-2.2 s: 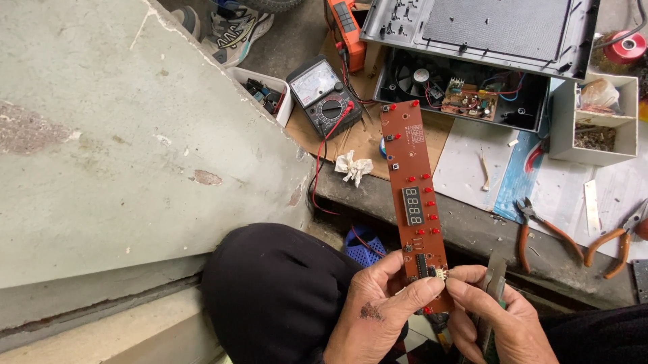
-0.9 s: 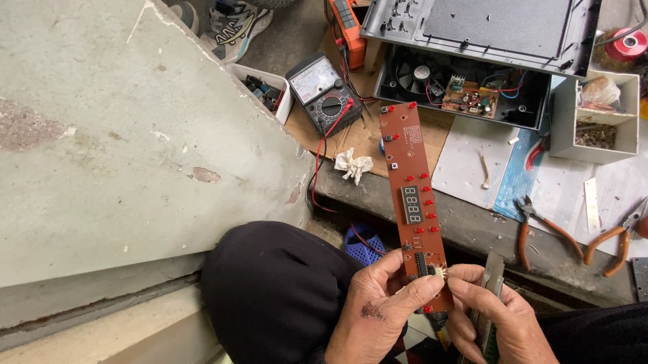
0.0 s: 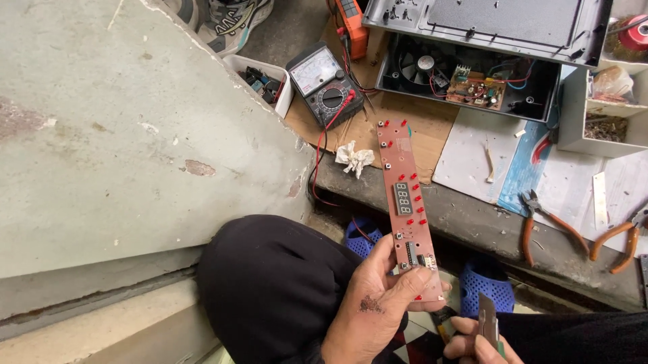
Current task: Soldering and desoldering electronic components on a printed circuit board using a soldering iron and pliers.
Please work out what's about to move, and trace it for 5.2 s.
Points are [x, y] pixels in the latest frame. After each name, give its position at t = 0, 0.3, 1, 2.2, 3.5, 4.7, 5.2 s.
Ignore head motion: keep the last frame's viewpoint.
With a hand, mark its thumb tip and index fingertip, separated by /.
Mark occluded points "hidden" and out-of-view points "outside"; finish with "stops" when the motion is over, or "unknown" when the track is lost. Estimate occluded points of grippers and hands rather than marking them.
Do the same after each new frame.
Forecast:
long red-brown display circuit board: [408, 207] [413, 205] [425, 206] [432, 207] stops
green-handled utility knife: [490, 336] [485, 323] [457, 328] stops
left hand: [428, 269]/[429, 248] [431, 270]/[409, 216] [427, 272]/[412, 220] [428, 273]/[418, 223] [428, 273]/[410, 224] [430, 274]/[418, 224] [430, 276]/[418, 224]
right hand: [473, 341]/[457, 318] [491, 316]/[461, 286] [464, 320]/[441, 284] [464, 317]/[434, 282] [466, 310]/[434, 277] stops

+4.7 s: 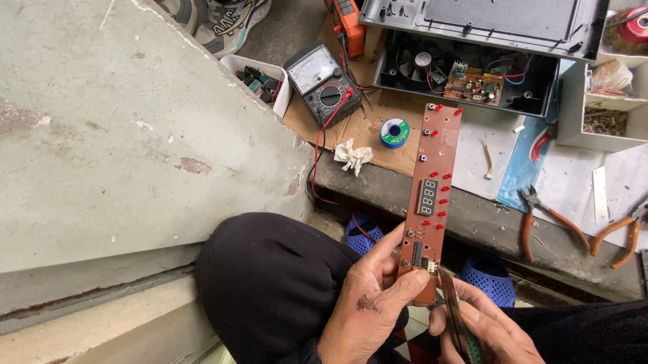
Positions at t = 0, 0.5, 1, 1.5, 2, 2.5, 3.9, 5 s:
long red-brown display circuit board: [429, 203] [428, 203] [427, 203] [423, 203] [423, 202] [420, 202] [424, 202] [444, 213]
left hand: [425, 269]/[414, 219] [425, 270]/[414, 219] [426, 270]/[417, 219] [424, 269]/[413, 220] [424, 269]/[411, 222] [422, 267]/[400, 222] [424, 269]/[408, 224] [413, 272]/[420, 217]
right hand: [462, 305]/[432, 276] [464, 306]/[435, 274] [465, 307]/[436, 274] [464, 308]/[431, 272] [463, 309]/[433, 274] [465, 305]/[433, 272] [465, 302]/[433, 270] [455, 308]/[422, 290]

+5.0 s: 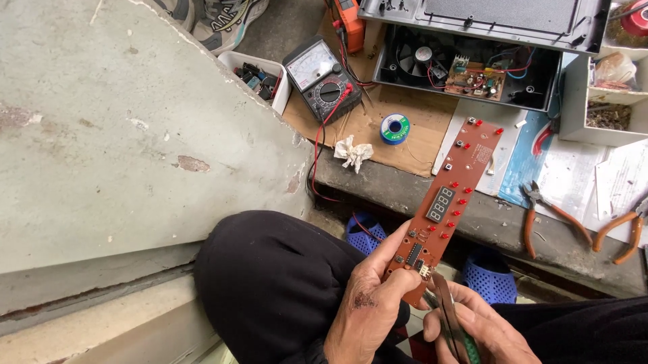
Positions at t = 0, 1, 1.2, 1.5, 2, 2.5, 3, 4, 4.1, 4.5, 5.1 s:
green-handled utility knife: [453, 324] [462, 324] [470, 322] [456, 326] stops
right hand: [456, 305]/[423, 288] [466, 297]/[427, 279] [472, 299]/[437, 278] [460, 311]/[428, 277] [457, 315]/[430, 278] [461, 314]/[430, 278] [461, 315]/[431, 279] [457, 314]/[429, 280] [459, 315]/[430, 279] stops

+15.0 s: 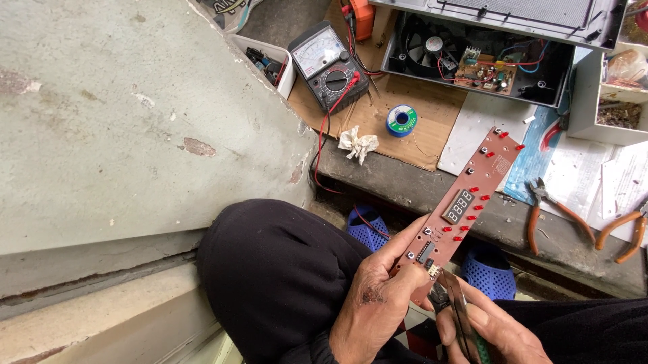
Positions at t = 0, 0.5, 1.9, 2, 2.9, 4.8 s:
long red-brown display circuit board: [460, 212] [460, 212] [460, 212] [460, 212] [460, 213] [500, 190]
left hand: [418, 271]/[442, 214] [418, 273]/[443, 213] [419, 272]/[443, 215] [419, 271]/[441, 214] [419, 272]/[441, 214] [472, 229]/[471, 195]

